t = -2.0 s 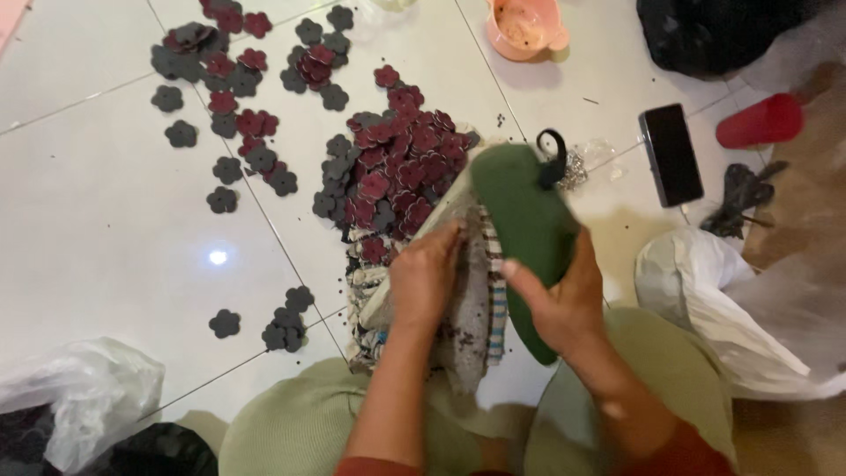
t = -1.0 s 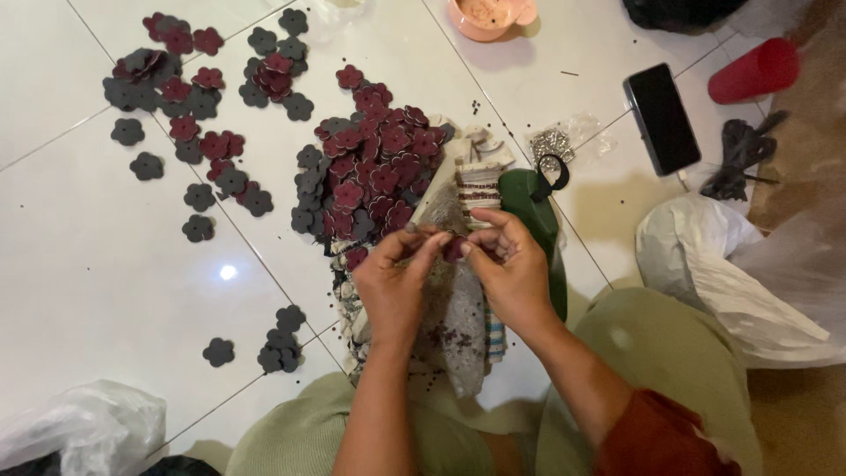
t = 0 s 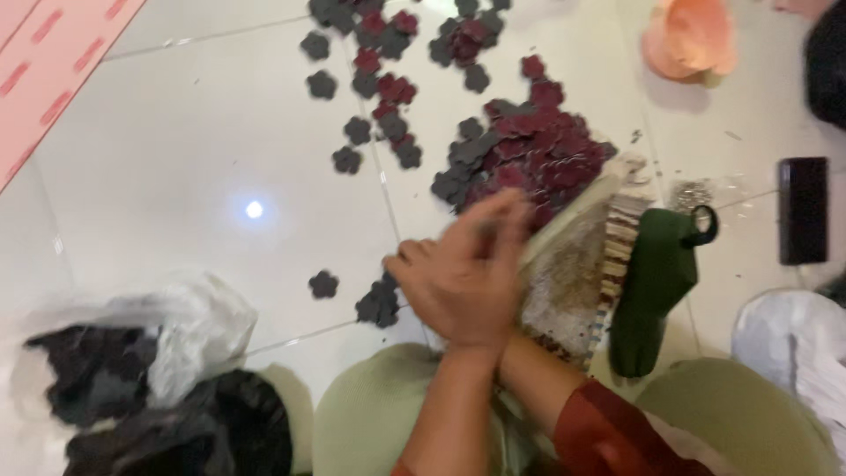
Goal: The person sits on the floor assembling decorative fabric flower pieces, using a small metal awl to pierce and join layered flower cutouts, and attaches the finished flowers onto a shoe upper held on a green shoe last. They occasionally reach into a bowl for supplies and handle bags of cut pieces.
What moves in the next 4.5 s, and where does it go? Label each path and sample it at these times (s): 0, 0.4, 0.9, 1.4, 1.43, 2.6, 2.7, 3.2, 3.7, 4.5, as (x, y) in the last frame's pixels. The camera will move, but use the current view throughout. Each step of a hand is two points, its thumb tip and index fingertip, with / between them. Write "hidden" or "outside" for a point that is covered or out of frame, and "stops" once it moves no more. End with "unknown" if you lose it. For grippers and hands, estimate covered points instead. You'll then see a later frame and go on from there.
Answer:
green shoe last: (653, 284) (653, 284) (653, 284) (653, 284) (653, 284) (653, 284) (653, 284) (653, 284) (609, 273) (819, 406)
metal awl punch: (484, 223) (447, 214) (515, 215) (504, 217) (500, 216) (480, 213) (483, 214) (519, 228) hidden hidden
triangular stone slab: (568, 271) (568, 271) (568, 271) (558, 291) (557, 290) (532, 241) stops
striped woven mat: (621, 238) (621, 238) (621, 238) (613, 232) (614, 231) (620, 190) stops
left hand: (512, 212)/(505, 198) (455, 206)/(451, 189) (528, 219)/(530, 208) (511, 219)/(512, 208) (506, 217)/(506, 204) (485, 212)/(487, 201) (487, 214)/(488, 202) (509, 236)/(523, 213) (517, 227)/(532, 211) (528, 226)/(543, 211)
right hand: (411, 279)/(392, 257) (461, 289)/(456, 270) (581, 273)/(591, 242) (571, 290)/(602, 263) (567, 290)/(597, 264) (505, 263)/(539, 239) (505, 264)/(539, 239) (594, 302)/(674, 293) (568, 316)/(644, 290) (611, 335)/(681, 247)

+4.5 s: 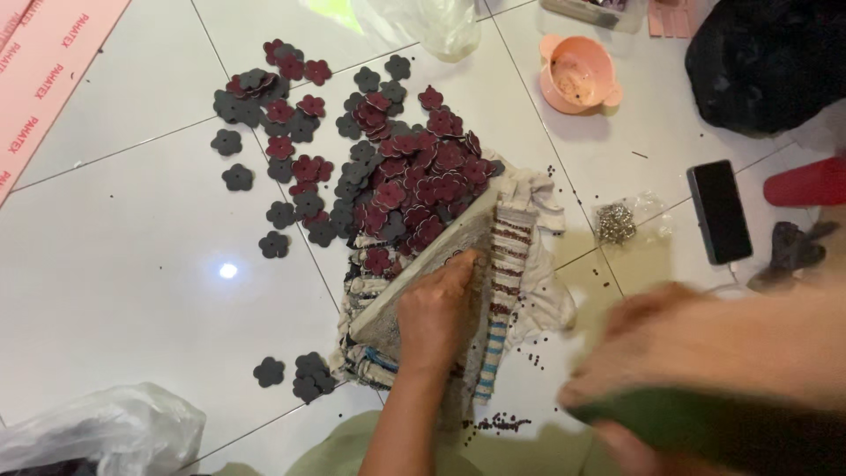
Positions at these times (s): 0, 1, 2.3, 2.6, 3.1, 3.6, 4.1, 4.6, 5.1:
green shoe last: (720, 430) (652, 284) (546, 288) stops
metal awl punch: hidden hidden (454, 253) (452, 252) (397, 273) (314, 305) (298, 276) (422, 256) (416, 259)
left hand: (460, 275)/(471, 259) (468, 276)/(475, 251) (463, 262)/(458, 247) (464, 261)/(456, 250) (460, 276)/(447, 275) (329, 276)/(311, 275) (303, 276)/(292, 258) (434, 261)/(438, 248) (428, 264)/(435, 254)
right hand: (545, 377)/(590, 283) (568, 387)/(610, 294) (493, 272)/(491, 229) (477, 269)/(487, 240) (479, 244)/(493, 205) (285, 401)/(273, 379) (397, 346)/(393, 329) (464, 296)/(475, 260) (453, 298)/(467, 263)

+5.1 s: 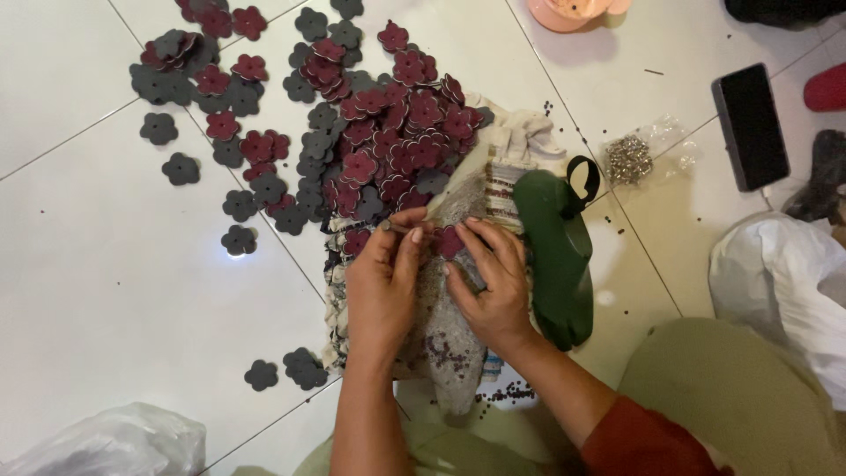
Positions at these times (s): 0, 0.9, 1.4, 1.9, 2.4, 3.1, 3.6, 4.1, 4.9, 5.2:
green shoe last: (556, 254) (556, 254) (556, 254) (556, 254) (556, 254) (556, 254) (588, 235) (516, 261) (527, 256) (834, 461)
metal awl punch: (403, 229) (414, 232) (426, 241) (429, 241) (429, 241) (459, 241) hidden hidden hidden hidden
left hand: (416, 233)/(424, 220) (428, 237)/(432, 219) (441, 245)/(444, 222) (443, 245)/(445, 222) (441, 244)/(446, 221) (455, 250)/(466, 224) (463, 241)/(475, 214) (462, 241)/(457, 235) (468, 239)/(464, 232) (470, 236)/(472, 218)
right hand: (451, 265)/(461, 225) (450, 266)/(461, 226) (454, 268)/(461, 226) (455, 268)/(462, 226) (455, 269)/(462, 227) (536, 290)/(623, 253) (578, 305)/(652, 230) (519, 336)/(566, 248) (554, 334)/(598, 252) (619, 381)/(667, 258)

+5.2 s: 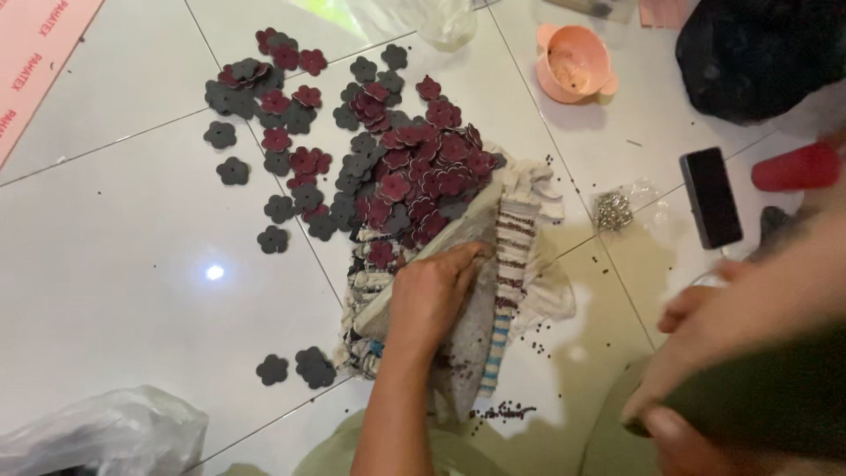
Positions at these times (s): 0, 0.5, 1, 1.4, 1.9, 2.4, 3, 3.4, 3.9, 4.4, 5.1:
green shoe last: (753, 397) (723, 286) (562, 267) stops
metal awl punch: hidden hidden hidden (453, 255) (447, 254) (391, 229) (443, 240) (592, 78) (589, 67) (618, 99) (491, 215)
left hand: (477, 264)/(480, 249) (476, 264)/(476, 249) (473, 265)/(472, 248) (465, 262)/(468, 244) (463, 257)/(462, 247) (398, 226)/(389, 206) (435, 244)/(433, 219) (394, 248)/(381, 218) (368, 256)/(362, 236) (427, 251)/(420, 237) (439, 234)/(433, 215)
right hand: (605, 382)/(644, 283) (590, 387)/(655, 299) (534, 314)/(583, 274) (497, 290)/(511, 247) (482, 266)/(492, 236) (476, 255)/(486, 223) (447, 248)/(449, 227) (567, 81)/(573, 77) (578, 60)/(591, 57) (606, 93)/(604, 90) (493, 232)/(496, 224)

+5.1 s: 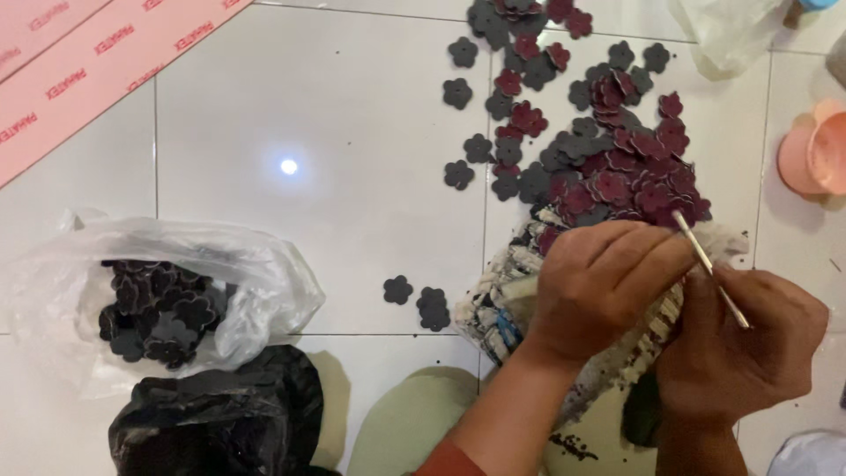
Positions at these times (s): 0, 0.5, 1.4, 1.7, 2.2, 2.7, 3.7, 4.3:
green shoe last: (642, 407) (642, 407) (642, 407) (642, 407) (642, 407) (642, 407) (642, 407) (726, 356)
metal awl punch: (710, 268) (647, 250) (549, 214) (629, 231) (576, 204) (594, 257) (604, 281) hidden
maroon and black flower cutout: (398, 290) (398, 290) (430, 275) (440, 271) (661, 284) (627, 295) (627, 295) hidden
left hand: (673, 263)/(690, 243) (650, 216)/(646, 183) (573, 204)/(571, 173) (632, 213)/(626, 191) (594, 207)/(594, 177) (617, 270)/(617, 261) (605, 292)/(615, 280) (604, 311)/(635, 297)
right hand: (696, 286)/(715, 281) (544, 261)/(552, 234) (402, 289)/(402, 274) (453, 277)/(455, 265) (660, 300)/(673, 289) (606, 315)/(635, 296) (593, 327)/(639, 310) (640, 379)/(708, 376)

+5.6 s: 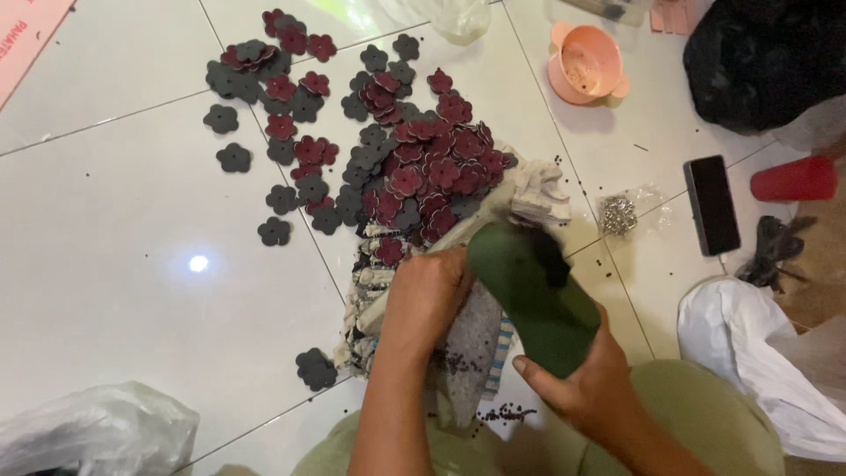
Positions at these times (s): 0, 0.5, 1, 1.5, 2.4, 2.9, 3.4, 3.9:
green shoe last: (533, 297) (521, 284) (566, 281) (561, 273) stops
metal awl punch: hidden hidden hidden (464, 251) (426, 216) (411, 267) (320, 247) (419, 235)
small stack of flower cutouts: (316, 369) (316, 369) (316, 369) (316, 369) (316, 369) (369, 362) (416, 356) (460, 351)
left hand: (470, 269)/(465, 269) (474, 268)/(473, 263) (483, 269)/(493, 252) (477, 259)/(479, 241) (462, 247)/(462, 236) (406, 244)/(402, 227) (345, 232)/(326, 221) (438, 245)/(434, 224)
right hand: (531, 367)/(576, 293) (527, 352)/(576, 283) (547, 290)/(607, 264) (506, 278)/(533, 230) (404, 299)/(400, 270) (324, 382)/(307, 360) (407, 387)/(405, 372) (475, 358)/(480, 327)

